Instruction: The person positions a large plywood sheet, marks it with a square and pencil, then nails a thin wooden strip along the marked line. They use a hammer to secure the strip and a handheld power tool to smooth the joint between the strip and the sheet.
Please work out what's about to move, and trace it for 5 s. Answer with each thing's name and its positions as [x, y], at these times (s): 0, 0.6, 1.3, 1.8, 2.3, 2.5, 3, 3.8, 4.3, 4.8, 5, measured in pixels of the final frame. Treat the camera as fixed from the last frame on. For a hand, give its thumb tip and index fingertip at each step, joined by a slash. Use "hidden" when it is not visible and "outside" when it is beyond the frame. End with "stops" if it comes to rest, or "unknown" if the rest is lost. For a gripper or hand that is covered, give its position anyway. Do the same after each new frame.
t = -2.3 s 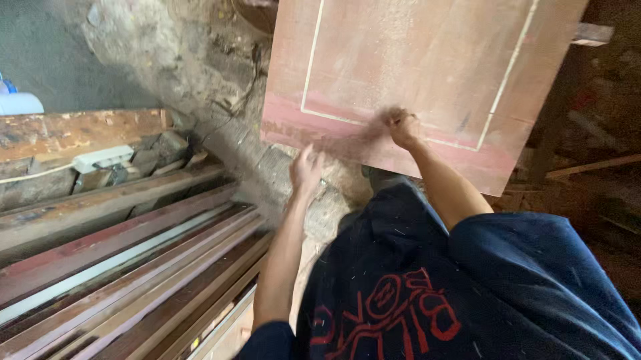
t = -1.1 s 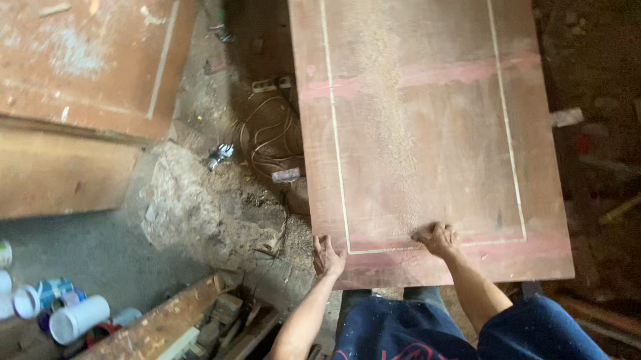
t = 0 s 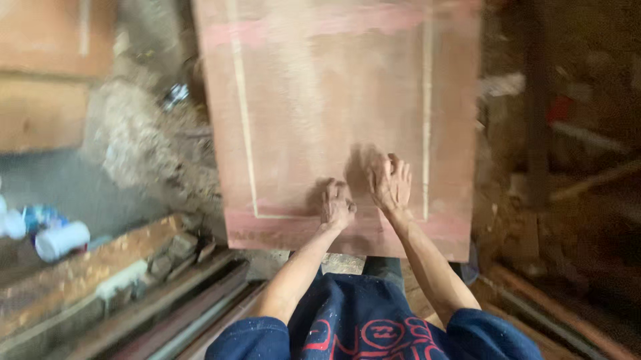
left hand: [350, 206]/[343, 184] [278, 182]/[276, 178] [158, 181]/[159, 175] [134, 158]/[137, 151] [101, 13]/[103, 7] outside outside outside outside outside outside
right hand: [370, 171]/[383, 157] [279, 164]/[280, 141] [215, 139]/[238, 119] [208, 131]/[235, 117] [190, 14]/[223, 13] outside outside outside [461, 20]/[472, 49] outside outside

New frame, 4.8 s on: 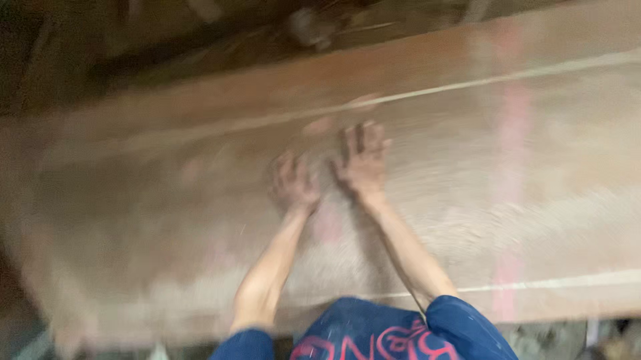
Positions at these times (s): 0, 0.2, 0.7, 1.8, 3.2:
large plywood sheet with pale inlay strips: [371, 195] [371, 195] [371, 195] [371, 195] [320, 267]
left hand: [317, 173]/[306, 155] [330, 167]/[321, 149] [275, 227]/[268, 206] [280, 295]/[265, 288] [264, 318]/[272, 307]
right hand: [341, 152]/[363, 121] [342, 159]/[366, 134] [279, 211]/[289, 186] [366, 327]/[394, 328] [356, 354]/[355, 341]

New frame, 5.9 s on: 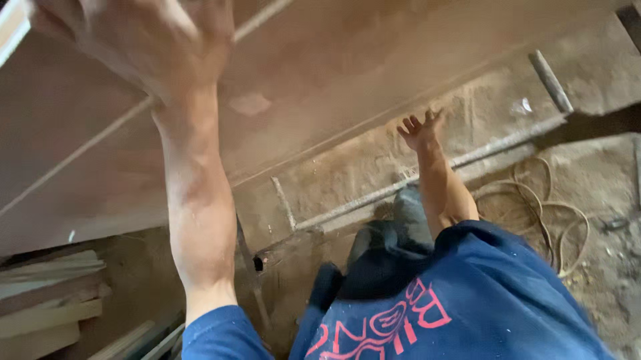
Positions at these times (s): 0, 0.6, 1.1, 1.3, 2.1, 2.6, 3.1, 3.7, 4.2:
large plywood sheet with pale inlay strips: [290, 85] [340, 66] [429, 136] [432, 144] [387, 153] stops
left hand: outside outside [323, 34]/[306, 56] [332, 46]/[316, 66] [410, 198]/[399, 166] [438, 225]/[417, 175] [437, 227]/[417, 178] [358, 301]/[338, 283] [334, 320]/[314, 300]
right hand: [447, 106]/[428, 107] [471, 99]/[449, 113] [497, 251]/[470, 259] [484, 257]/[463, 266] [457, 136]/[494, 123] [467, 154]/[506, 133] [545, 242]/[583, 229] [400, 295]/[404, 265] [338, 308]/[332, 288]

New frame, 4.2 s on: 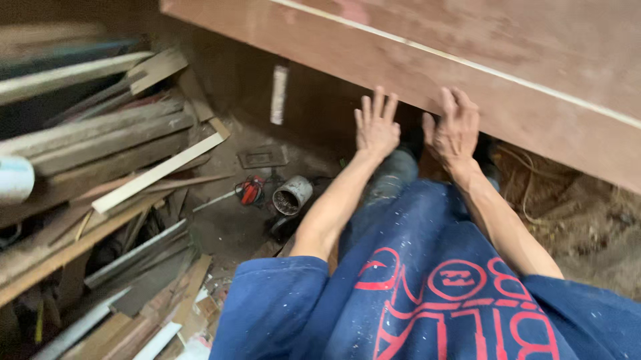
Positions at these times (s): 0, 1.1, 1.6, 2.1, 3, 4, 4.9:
left hand: [398, 127]/[394, 93] outside outside outside [523, 99]/[570, 59] outside outside
right hand: [430, 117]/[450, 90] outside outside outside [586, 173]/[600, 175] outside outside

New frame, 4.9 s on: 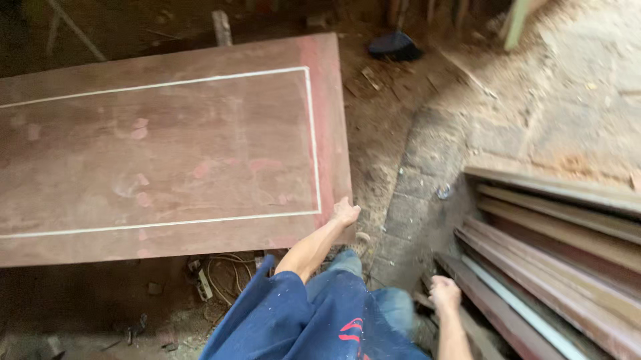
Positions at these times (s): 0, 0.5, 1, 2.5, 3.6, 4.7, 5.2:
steel try square with red handle: hidden hidden hidden [274, 8] [285, 9] [398, 154] [367, 253]
dark pencil: hidden hidden hidden hidden hidden [360, 128] [323, 230]
left hand: [359, 207]/[345, 195] [368, 155]/[359, 157] [343, 104]/[337, 113] [289, 56]/[294, 60] [278, 5]/[285, 8] [406, 174]/[403, 179] [374, 269]/[372, 294]
right hand: [432, 270]/[430, 271] [406, 151]/[408, 152] [411, 57]/[414, 61] [279, 51]/[283, 52] outside [365, 123]/[357, 128] [331, 224]/[321, 230]

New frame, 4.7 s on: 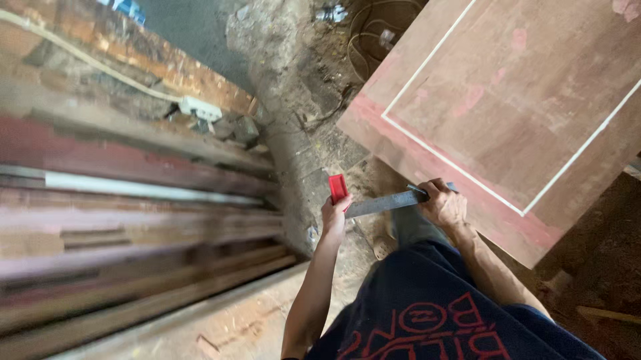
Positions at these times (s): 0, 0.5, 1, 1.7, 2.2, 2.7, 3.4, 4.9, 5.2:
steel try square with red handle: [369, 206] [318, 115] outside outside outside outside outside outside outside
dark pencil: [419, 190] [364, 93] outside outside outside outside outside outside outside
left hand: [349, 194]/[346, 191] [304, 105]/[288, 92] outside outside outside outside outside outside outside
right hand: [418, 198]/[420, 188] [363, 103]/[365, 91] [343, 9]/[351, 11] outside outside outside outside outside outside

